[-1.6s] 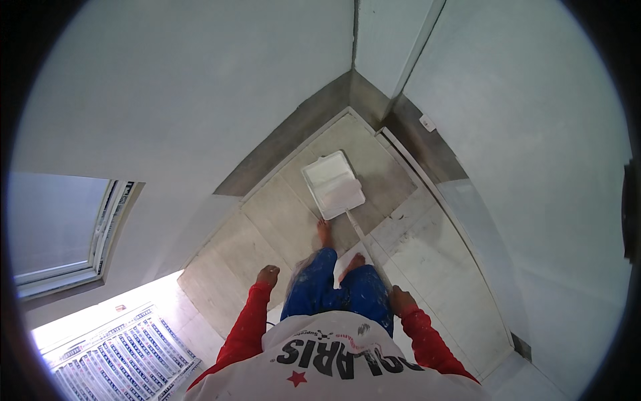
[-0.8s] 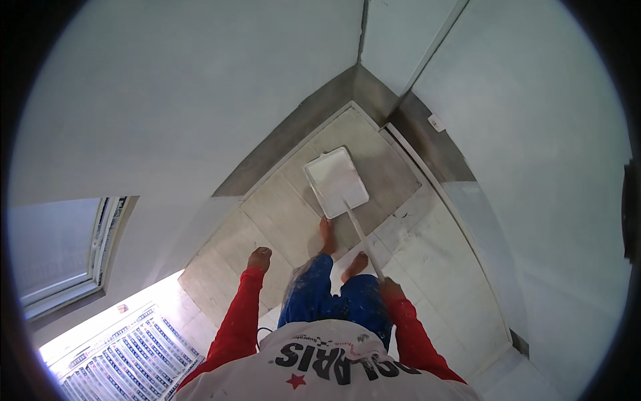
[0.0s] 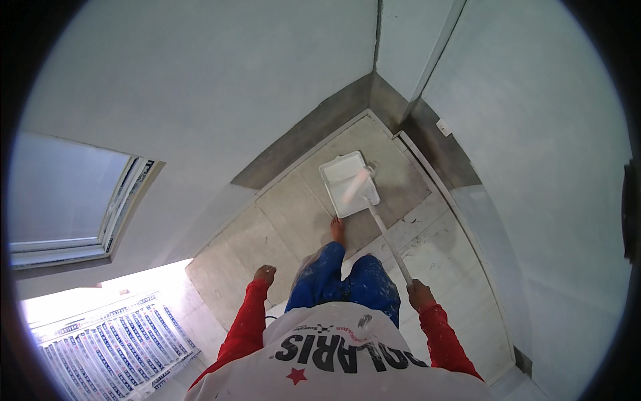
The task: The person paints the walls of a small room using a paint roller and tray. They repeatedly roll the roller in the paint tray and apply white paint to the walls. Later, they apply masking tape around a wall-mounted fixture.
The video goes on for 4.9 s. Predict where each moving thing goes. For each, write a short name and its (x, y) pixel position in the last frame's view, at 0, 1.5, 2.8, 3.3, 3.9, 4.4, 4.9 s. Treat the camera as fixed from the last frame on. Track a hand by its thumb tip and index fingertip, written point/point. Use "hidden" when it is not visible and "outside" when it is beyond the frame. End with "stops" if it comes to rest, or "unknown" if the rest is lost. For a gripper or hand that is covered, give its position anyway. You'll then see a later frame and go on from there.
paint roller on extension pole: (380, 223) (370, 222) (282, 217) (278, 231) (274, 226) (301, 212) (312, 200)
left hand: (275, 270)/(274, 267) (334, 254)/(331, 255) (304, 226)/(304, 227) (304, 243)/(304, 245) (301, 231)/(301, 237) (322, 224)/(323, 230) (333, 210)/(332, 218)
right hand: (408, 284)/(412, 285) (409, 289)/(415, 282) (337, 320)/(343, 320) (356, 363)/(359, 360) (344, 339)/(351, 338) (357, 319)/(364, 321) (392, 324)/(394, 325)

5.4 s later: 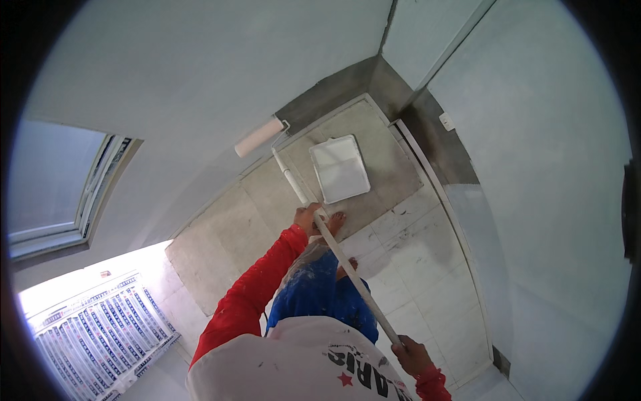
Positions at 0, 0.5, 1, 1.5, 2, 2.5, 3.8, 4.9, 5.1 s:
paint roller on extension pole: (301, 193) (305, 180) (329, 159) (344, 169) (339, 157) (360, 142) (366, 142) (418, 118) (399, 124)
left hand: (318, 201)/(315, 208) (321, 189)/(322, 199) (352, 172)/(348, 181) (359, 181)/(352, 188) (347, 168)/(342, 178) (373, 153)/(365, 163) (367, 157)/(366, 167) (425, 135)/(417, 143) (409, 139)/(404, 149)
right hand: (394, 345)/(397, 341) (384, 294)/(387, 294) (419, 281)/(419, 284) (441, 327)/(439, 323) (422, 261)/(424, 268) (451, 238)/(451, 245) (454, 234)/(454, 243) (516, 266)/(509, 268) (499, 241)/(493, 247)

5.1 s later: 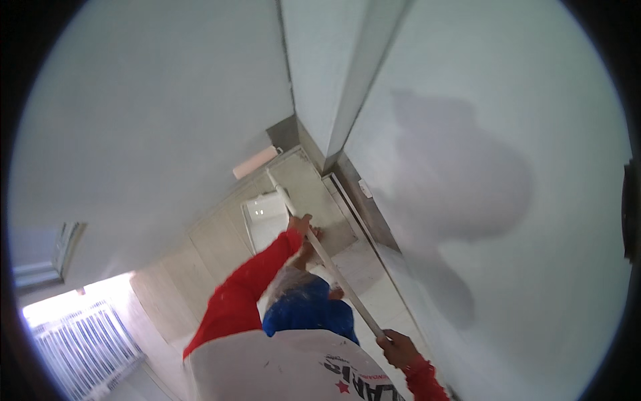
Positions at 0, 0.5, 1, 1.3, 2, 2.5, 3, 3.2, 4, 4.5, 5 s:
paint roller on extension pole: (289, 207) (298, 205) (300, 197) (306, 192) (307, 195) (303, 193) (306, 194) (308, 202) (307, 204) (299, 190) (298, 201)
left hand: (312, 213)/(309, 221) (320, 227)/(322, 233) (313, 208)/(318, 215) (320, 205)/(324, 214) (317, 204)/(324, 214) (317, 206)/(321, 215) (318, 206)/(326, 219) (319, 215)/(328, 228) (321, 221)/(328, 233) (316, 202)/(318, 212) (320, 221)/(323, 229)
right hand: (378, 339)/(378, 339) (391, 352)/(394, 357) (377, 315)/(389, 321) (393, 332)/(405, 334) (390, 330)/(402, 332) (375, 312)/(387, 317) (387, 337)/(397, 339) (393, 357)/(404, 357) (391, 374)/(401, 373) (374, 314)/(385, 317) (388, 372)/(393, 368)

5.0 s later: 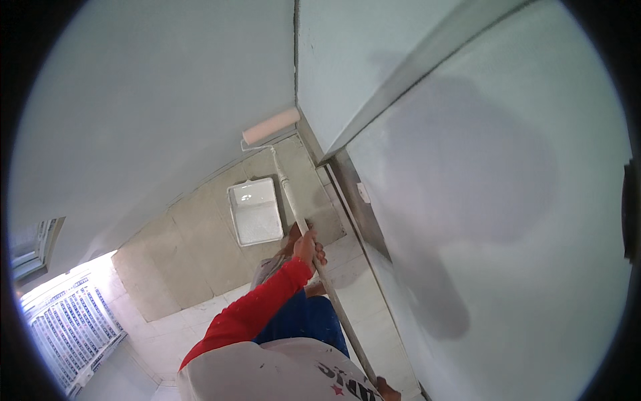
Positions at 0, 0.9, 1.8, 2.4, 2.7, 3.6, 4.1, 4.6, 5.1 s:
paint roller on extension pole: (293, 204) (292, 198) (301, 195) (293, 203) (296, 193) (293, 202) (293, 190) (291, 193) (302, 217)
left hand: (316, 229)/(317, 237) (310, 217)/(311, 224) (317, 211)/(320, 221) (316, 234)/(314, 244) (309, 206)/(308, 216) (308, 222)/(308, 230) (306, 205)/(308, 213) (308, 212)/(310, 219) (329, 266)/(330, 271)
right hand: (367, 386)/(372, 382) (355, 357)/(364, 360) (360, 356)/(370, 359) (361, 391)/(369, 392) (351, 344)/(361, 348) (346, 375)/(358, 379) (339, 334)/(350, 339) (343, 349)/(353, 353) (367, 392)/(369, 387)

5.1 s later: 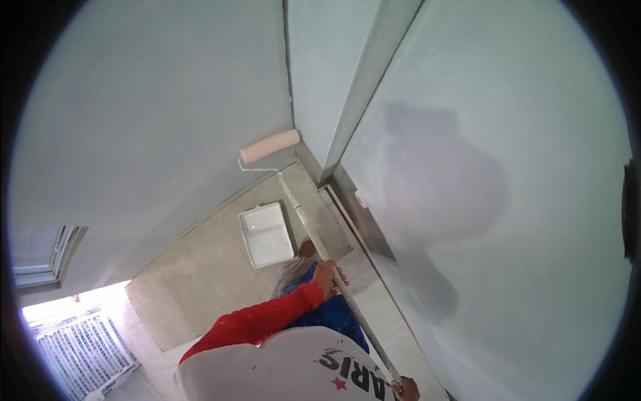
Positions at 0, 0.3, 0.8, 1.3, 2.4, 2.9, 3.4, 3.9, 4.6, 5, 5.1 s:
paint roller on extension pole: (306, 223) (307, 233) (298, 212) (286, 221) (288, 228) (283, 229) (286, 226) (278, 235) (274, 230) (261, 239) (254, 242)
left hand: (334, 260)/(336, 265) (328, 260)/(327, 261) (308, 227)/(312, 232) (322, 252)/(310, 257) (316, 251)/(313, 256) (314, 254)/(312, 245) (310, 240)/(308, 240) (309, 262)/(307, 262) (290, 244)/(289, 250) (291, 270)/(288, 273) (289, 281)/(284, 282)
right hand: (390, 388)/(392, 383) (388, 385)/(386, 386) (366, 324)/(368, 330) (390, 380)/(387, 382) (380, 366)/(383, 368) (373, 357)/(375, 360) (353, 335)/(358, 338) (383, 374)/(385, 378) (333, 339)/(339, 344) (356, 385)/(362, 386) (361, 397)/(365, 397)

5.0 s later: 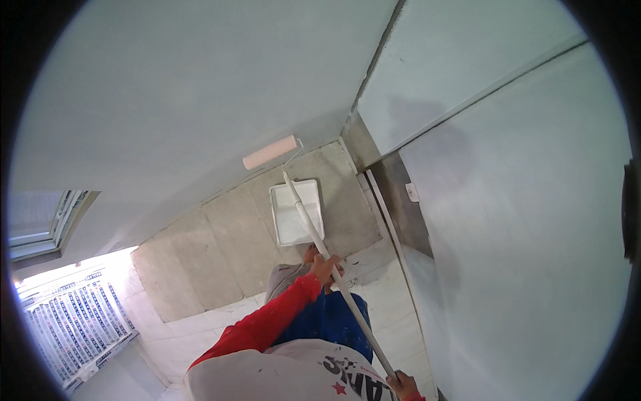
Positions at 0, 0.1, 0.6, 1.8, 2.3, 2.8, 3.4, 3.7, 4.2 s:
paint roller on extension pole: (306, 220) (301, 223) (296, 218) (281, 228) (277, 228) (266, 235) (253, 231) (241, 247) (242, 237)
left hand: (339, 257)/(332, 260) (340, 269)/(331, 269) (317, 242)/(316, 246) (305, 254)/(302, 253) (303, 242)/(303, 247) (291, 275)/(295, 278) (276, 246)/(278, 251) (271, 295)/(269, 289) (266, 259)/(264, 260)
right hand: (388, 378)/(391, 379) (391, 390)/(393, 389) (365, 353)/(371, 357) (354, 363)/(360, 368) (357, 356)/(364, 356) (354, 390)/(359, 389) (319, 363)/(328, 365) outside (301, 371)/(309, 377)

